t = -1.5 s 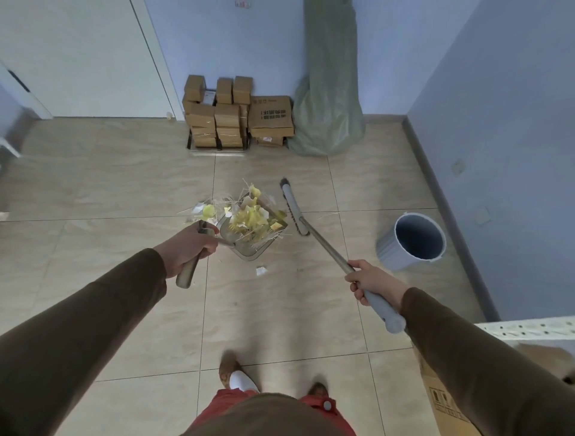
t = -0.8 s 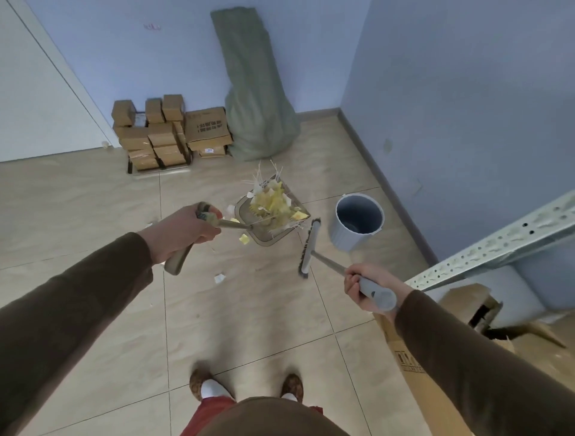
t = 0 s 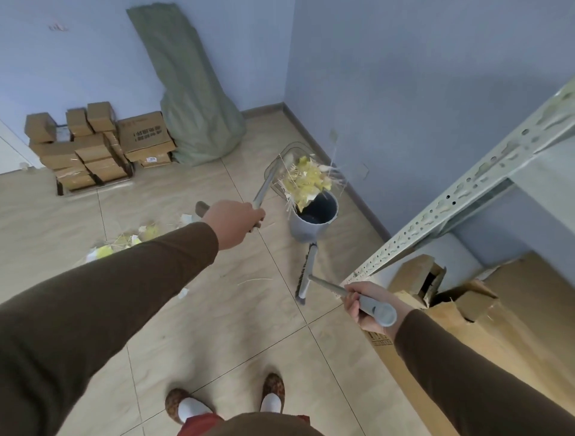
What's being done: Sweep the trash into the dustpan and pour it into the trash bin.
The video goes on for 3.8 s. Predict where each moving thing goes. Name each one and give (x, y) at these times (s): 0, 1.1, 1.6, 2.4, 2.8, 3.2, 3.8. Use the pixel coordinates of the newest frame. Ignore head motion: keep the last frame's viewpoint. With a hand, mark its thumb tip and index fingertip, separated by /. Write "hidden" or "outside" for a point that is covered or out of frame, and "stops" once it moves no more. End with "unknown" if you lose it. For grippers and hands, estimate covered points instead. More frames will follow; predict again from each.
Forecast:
long-handled gray dustpan: (280, 167) (296, 163) (257, 151) (76, 336) (81, 377) (113, 356) (115, 352)
gray broom: (322, 282) (309, 287) (293, 293) (180, 298) (151, 309) (150, 301) (153, 307)
pile of paper scraps and sticks: (305, 180) (309, 214) stops
left hand: (239, 223)/(256, 218) (222, 225)/(244, 217) (197, 216)/(215, 203) outside outside outside outside
right hand: (343, 291)/(347, 293) (326, 293)/(332, 299) (306, 297)/(310, 302) (204, 292)/(210, 298) (171, 302)/(176, 308) (167, 296)/(172, 303) (170, 305)/(175, 312)

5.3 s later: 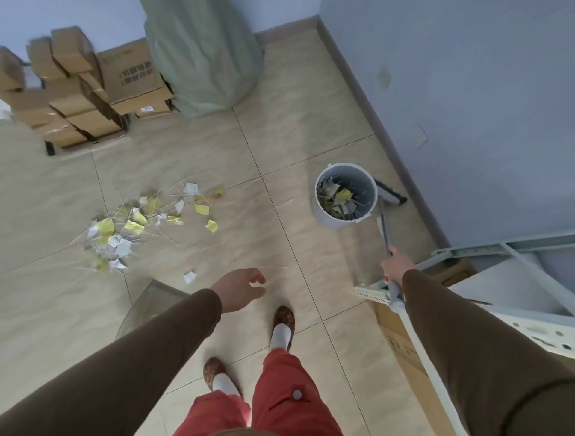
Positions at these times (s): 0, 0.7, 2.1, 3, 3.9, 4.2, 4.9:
gray broom: (385, 225) (257, 274) (329, 108) (133, 220) (19, 175) (6, 215) (50, 200)
pile of paper scraps and sticks: (139, 223) (139, 223) (139, 223) (139, 223) (139, 223) (139, 223) (93, 222)
left hand: (264, 289)/(263, 281) (218, 284)/(220, 277) (197, 185)/(199, 184) (116, 267)/(122, 264) (51, 264)/(60, 263) (52, 280)/(58, 277) (43, 313)/(51, 311)
right hand: (386, 265)/(388, 247) (222, 293)/(231, 286) (306, 129)/(299, 126) (157, 242)/(154, 240) (80, 177)/(76, 178) (62, 205)/(60, 206) (89, 125)/(82, 144)

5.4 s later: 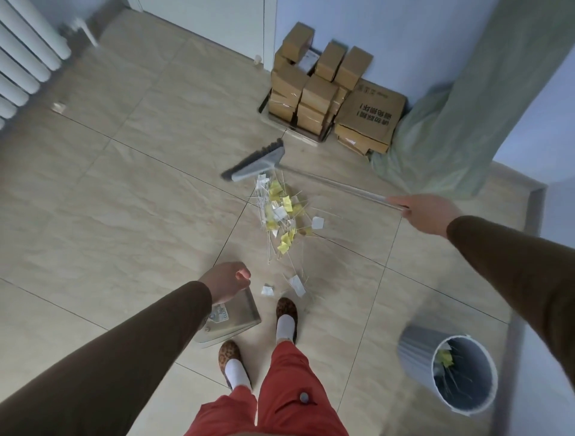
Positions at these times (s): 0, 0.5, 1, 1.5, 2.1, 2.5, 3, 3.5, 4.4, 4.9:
long-handled gray dustpan: (229, 316) (229, 316) (229, 316) (229, 316) (229, 316) (229, 316) (229, 316) outside (213, 377) (212, 390)
gray broom: (319, 178) (313, 208) (360, 295) (348, 309) (375, 423) (272, 419) outside outside (321, 308) (281, 393)
pile of paper scraps and sticks: (282, 214) (288, 214) (297, 273) (297, 280) (297, 280) (284, 284) (285, 256) (285, 256) (285, 256) (270, 263)
left hand: (247, 279)/(249, 278) (251, 280)/(252, 279) (249, 316)/(251, 315) (248, 343)/(250, 340) (264, 376)/(267, 367) (216, 391)/(222, 378) (85, 420)/(104, 365) (70, 429)/(78, 412) (209, 319)/(203, 322) (227, 324)/(216, 335)
right hand: (408, 209)/(387, 196) (355, 249)/(344, 233) (423, 372)/(408, 344) (354, 360)/(346, 341) outside outside/(246, 432) outside outside (322, 344)/(325, 336) (287, 426)/outside

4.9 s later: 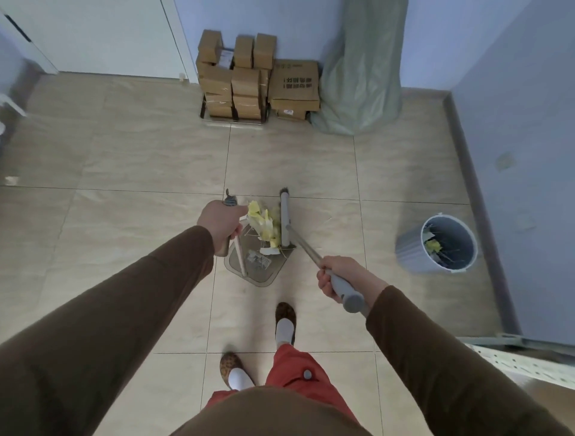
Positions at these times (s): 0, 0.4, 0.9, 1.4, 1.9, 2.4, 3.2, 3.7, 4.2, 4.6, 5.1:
long-handled gray dustpan: (254, 259) (248, 256) (236, 255) (235, 255) (240, 259) (236, 262) (237, 268) (251, 237) (329, 202) (419, 195) (463, 190)
gray broom: (305, 246) (315, 229) (288, 218) (327, 215) (302, 253) (308, 262) (314, 278) (342, 308) (371, 328) (407, 332) (418, 341)
pile of paper scraps and sticks: (263, 225) (263, 221) (262, 224) (267, 235) (270, 238) (247, 252) (246, 257) (259, 228) (343, 191) (448, 189) (473, 228)
left hand: (246, 209)/(241, 217) (216, 220)/(211, 228) (194, 212)/(191, 221) (204, 216)/(198, 223) (220, 211)/(214, 216) (218, 216)/(207, 228) (194, 264)/(193, 264) (196, 279)/(201, 268) (295, 263)/(305, 247) (419, 276)/(449, 260) (418, 304)/(441, 305)
right hand: (319, 267)/(321, 269) (338, 257)/(338, 252) (314, 244)/(308, 235) (398, 250)/(376, 237) (316, 290)/(315, 276) (339, 305)/(332, 286) (365, 329)/(357, 308) (373, 352)/(371, 346) (397, 346)/(400, 350) (420, 348)/(414, 345) (424, 359)/(421, 360)

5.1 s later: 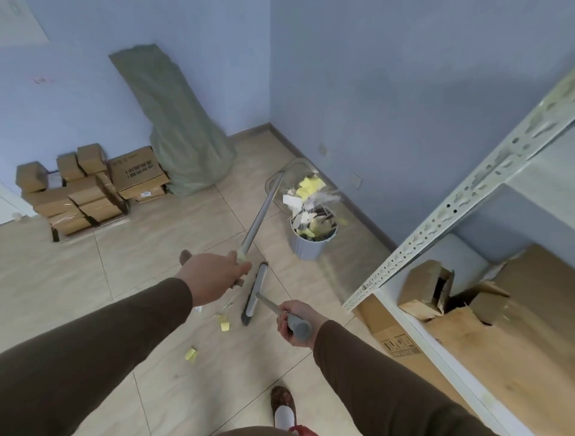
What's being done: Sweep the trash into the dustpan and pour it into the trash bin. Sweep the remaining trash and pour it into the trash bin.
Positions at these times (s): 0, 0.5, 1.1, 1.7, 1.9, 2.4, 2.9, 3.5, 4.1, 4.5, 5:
long-handled gray dustpan: (284, 182) (303, 192) (232, 178) (190, 220) (194, 229) (199, 242) stops
gray broom: (267, 302) (269, 302) (220, 284) (227, 212) (234, 192) (240, 181) (259, 185) (338, 182) (358, 229) (331, 277) (288, 326)
pile of paper scraps and sticks: (310, 202) (310, 229) stops
left hand: (222, 273)/(241, 264) (229, 267)/(254, 257) (132, 224)/(149, 212) (136, 173)/(136, 169) (148, 161)/(144, 154) (126, 159)/(131, 147) (165, 191)/(166, 176) (225, 252)/(226, 246) (263, 263)/(263, 259) (258, 290)/(259, 285) (210, 355)/(213, 348)
right hand: (277, 312)/(278, 315) (279, 315)/(282, 319) (238, 270)/(239, 275) (239, 207)/(242, 214) (247, 186)/(249, 194) (253, 185)/(256, 189) (284, 210)/(284, 205) (372, 195)/(368, 196) (367, 251)/(367, 252) (314, 308)/(311, 303) (316, 363)/(308, 349)

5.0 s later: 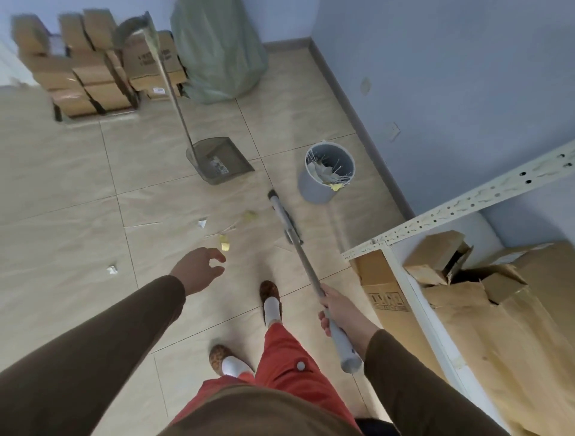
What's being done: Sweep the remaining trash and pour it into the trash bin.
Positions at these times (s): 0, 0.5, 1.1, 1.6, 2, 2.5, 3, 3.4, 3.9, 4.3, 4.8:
gray broom: (304, 259) (253, 244) (249, 266) (235, 297) (151, 297) (106, 323) (72, 300) (144, 210) (43, 212) (101, 186) (107, 181)
left hand: (221, 268)/(223, 262) (175, 296)/(178, 288) (160, 297)/(163, 289) (140, 323)/(143, 315) (123, 324)/(126, 315) (74, 348)/(77, 337) (35, 342)/(38, 334) (62, 276)/(66, 269) (48, 261)/(53, 255) (31, 252)/(39, 247) (52, 207)/(60, 203)
right hand: (326, 299)/(318, 285) (247, 288)/(250, 274) (255, 326)/(261, 298) (220, 337)/(225, 322) (157, 331)/(154, 330) (146, 355)/(144, 340) (110, 283)/(115, 281) (177, 198)/(178, 199) (91, 209)/(92, 215) (137, 188)/(130, 197) (150, 197)/(152, 197)

